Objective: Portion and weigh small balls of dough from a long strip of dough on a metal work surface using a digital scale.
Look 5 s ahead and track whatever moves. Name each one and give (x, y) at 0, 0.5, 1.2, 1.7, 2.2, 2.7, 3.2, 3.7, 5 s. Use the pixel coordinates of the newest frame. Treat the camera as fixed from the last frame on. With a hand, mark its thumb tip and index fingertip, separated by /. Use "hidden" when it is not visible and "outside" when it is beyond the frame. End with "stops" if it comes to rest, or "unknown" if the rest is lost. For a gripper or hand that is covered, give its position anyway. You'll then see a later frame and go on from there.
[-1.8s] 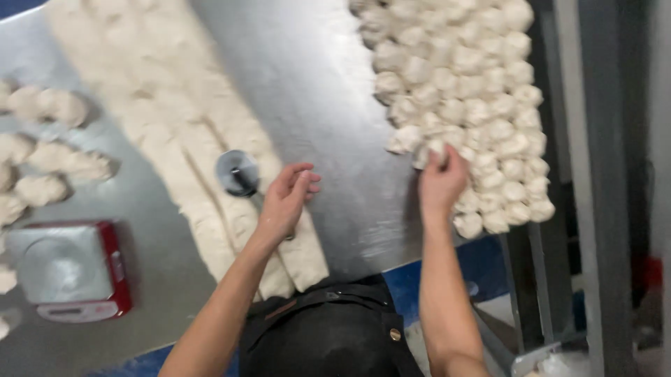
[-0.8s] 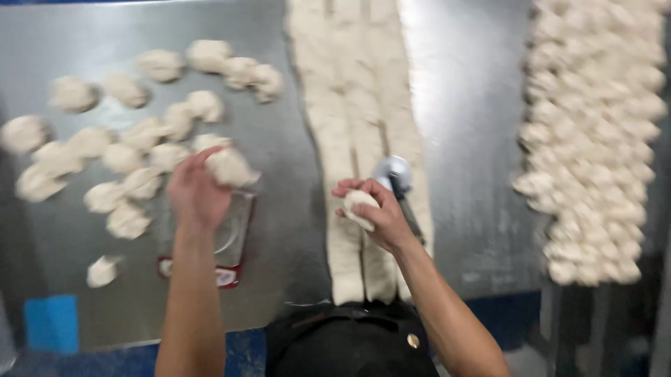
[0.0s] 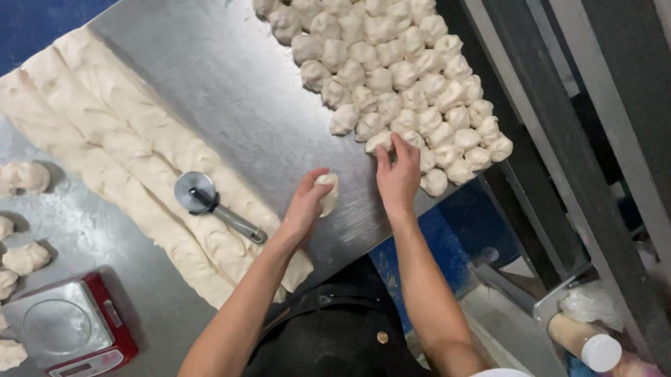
dough ball: (327, 194) (402, 169) hidden hidden hidden hidden hidden hidden hidden
dough ball: (26, 258) (26, 258) (58, 240) (113, 266) (290, 221) (348, 139) hidden hidden hidden
dough ball: (29, 177) (29, 177) (29, 177) (138, 219) (337, 239) (372, 175) hidden hidden hidden
dough ball: outside outside outside outside outside outside outside outside (381, 194)
dough ball: outside outside outside outside outside outside outside outside (372, 228)
left hand: (327, 188)/(329, 174) (372, 148)/(363, 138) outside (5, 286)/(28, 272) (287, 220)/(285, 213) (347, 148)/(346, 128) (194, 199)/(187, 182) outside (361, 222)/(363, 211)
right hand: (383, 149)/(396, 137) (392, 169)/(405, 160) (29, 207)/(19, 181) (94, 210)/(84, 211) (318, 228)/(326, 225) (365, 184)/(386, 162) (343, 166)/(369, 143) outside (390, 214)/(402, 199)

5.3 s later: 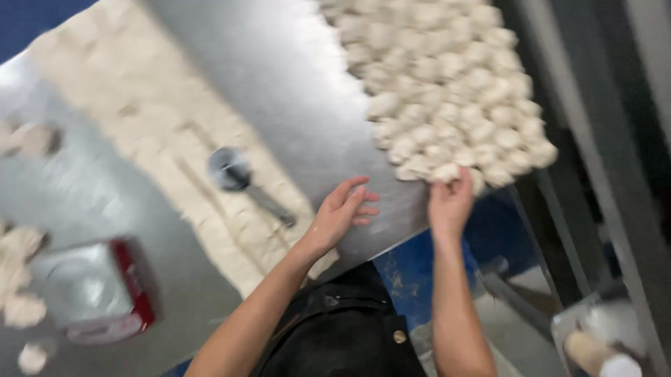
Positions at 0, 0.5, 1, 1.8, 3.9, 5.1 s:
dough ball: (38, 139) (38, 139) (108, 190) (456, 182) hidden hidden
dough ball: outside outside (20, 211) (337, 229) hidden hidden
dough ball: outside outside hidden hidden (422, 223) hidden
dough ball: outside outside outside hidden (35, 238) outside
left hand: (358, 187)/(364, 177) outside outside (349, 216)/(347, 227) outside outside
right hand: (441, 178)/(460, 165) (193, 129)/(194, 110) (57, 182)/(78, 184) (455, 190)/(472, 181) (414, 204)/(411, 208) (409, 186)/(405, 179)

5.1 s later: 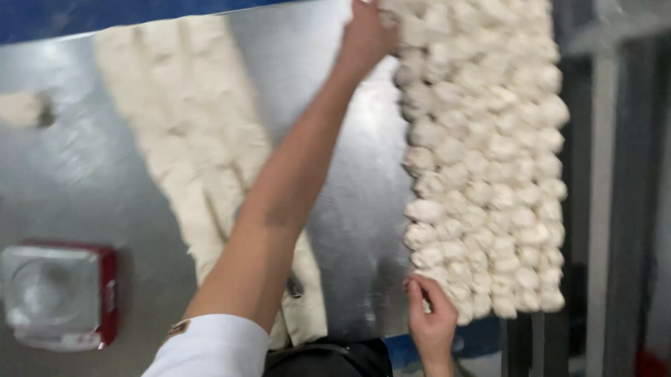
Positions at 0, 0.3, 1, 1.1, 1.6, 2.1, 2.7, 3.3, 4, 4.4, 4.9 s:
dough ball: (21, 109) (21, 109) (129, 95) (267, 86) (398, 71) hidden hidden hidden hidden hidden hidden
dough ball: hidden outside outside (94, 89) (386, 17) hidden hidden hidden hidden hidden hidden
dough ball: hidden outside outside outside outside outside (53, 221) (398, 146) (466, 138) hidden hidden
dough ball: hidden outside outside outside outside outside (6, 271) (133, 214) hidden hidden hidden
dough ball: hidden outside outside outside outside outside outside (109, 162) (448, 107) hidden hidden
dough ball: hidden (7, 274) (7, 274) (7, 274) (7, 274) (7, 274) (7, 274) (7, 274) (7, 274) (7, 274) (62, 257)
left hand: (399, 25)/outside (123, 86)/(111, 67) (35, 99)/(32, 107) (157, 85)/(151, 102) (399, 32)/(387, 23) outside outside (120, 174)/(105, 160) (446, 107)/(434, 104) (272, 173)/(267, 154) (59, 257)/(52, 255)
right hand: (413, 285)/(411, 277) (244, 183)/(244, 176) (81, 95)/(92, 86) (239, 85)/(251, 59) (388, 77)/(415, 51) (139, 125)/(131, 108) (23, 200)/(38, 205) (382, 149)/(406, 124) (441, 163)/(460, 141) (436, 133)/(447, 113) (34, 262)/(32, 241)

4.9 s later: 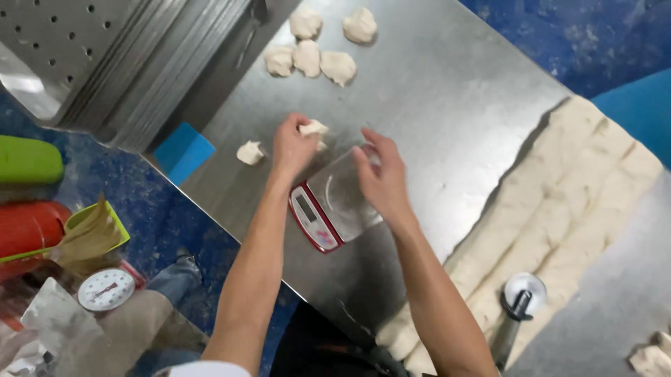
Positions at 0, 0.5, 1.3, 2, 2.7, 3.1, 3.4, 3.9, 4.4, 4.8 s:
dough ball: (338, 67) (311, 40) outside hidden hidden hidden hidden hidden hidden hidden
dough ball: (307, 58) (284, 29) (469, 329) outside hidden hidden hidden hidden hidden hidden
dough ball: (360, 26) (360, 26) (360, 26) (360, 26) (360, 26) (329, 28) (384, 239) outside outside hidden
dough ball: (305, 23) (305, 23) (305, 23) (305, 23) (305, 23) (305, 23) (276, 21) (460, 365) outside hidden
dough ball: (279, 60) (279, 60) (279, 60) (279, 60) (279, 60) (265, 57) (323, 166) (424, 360) outside outside
left hand: (316, 132)/(309, 122) (284, 50)/(290, 26) (499, 347)/(482, 348) outside/(557, 361) (288, 71)/(249, 42) (289, 54)/(258, 20) (284, 25)/(274, 15) (449, 357)/(453, 346) outside outside
right hand: (357, 149)/(364, 131) (306, 50)/(326, 22) outside outside (363, 127)/(374, 99) (318, 27)/(326, 12) (393, 211)/(385, 212) outside outside outside

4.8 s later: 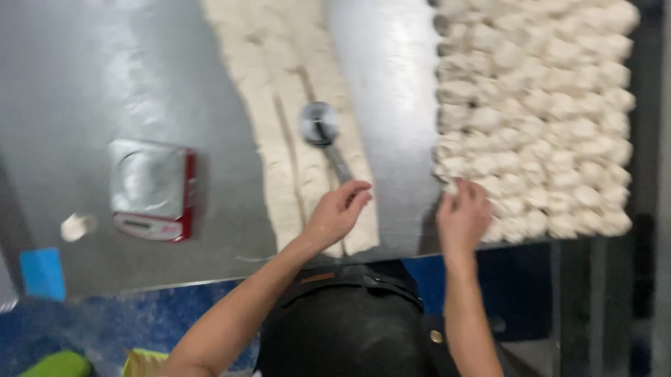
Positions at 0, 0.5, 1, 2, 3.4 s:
red digital scale: (152, 190) (152, 190) (130, 206) (131, 171) (131, 171)
wheel dough cutter: (327, 141) (327, 141) (327, 141) (313, 158) (294, 168)
long dough strip: (335, 94) (335, 94) (335, 94) (335, 94) (405, 90)
small dough scrap: (74, 227) (58, 231) (236, 231) (381, 253) (473, 262)
left hand: (365, 195)/(368, 187) (56, 236)/(23, 233) (142, 231)/(130, 202) (326, 196)/(346, 188) outside
right hand: (447, 195)/(461, 180) (217, 205)/(218, 187) (224, 236)/(230, 222) (372, 252)/(383, 244) (463, 313)/(454, 285)

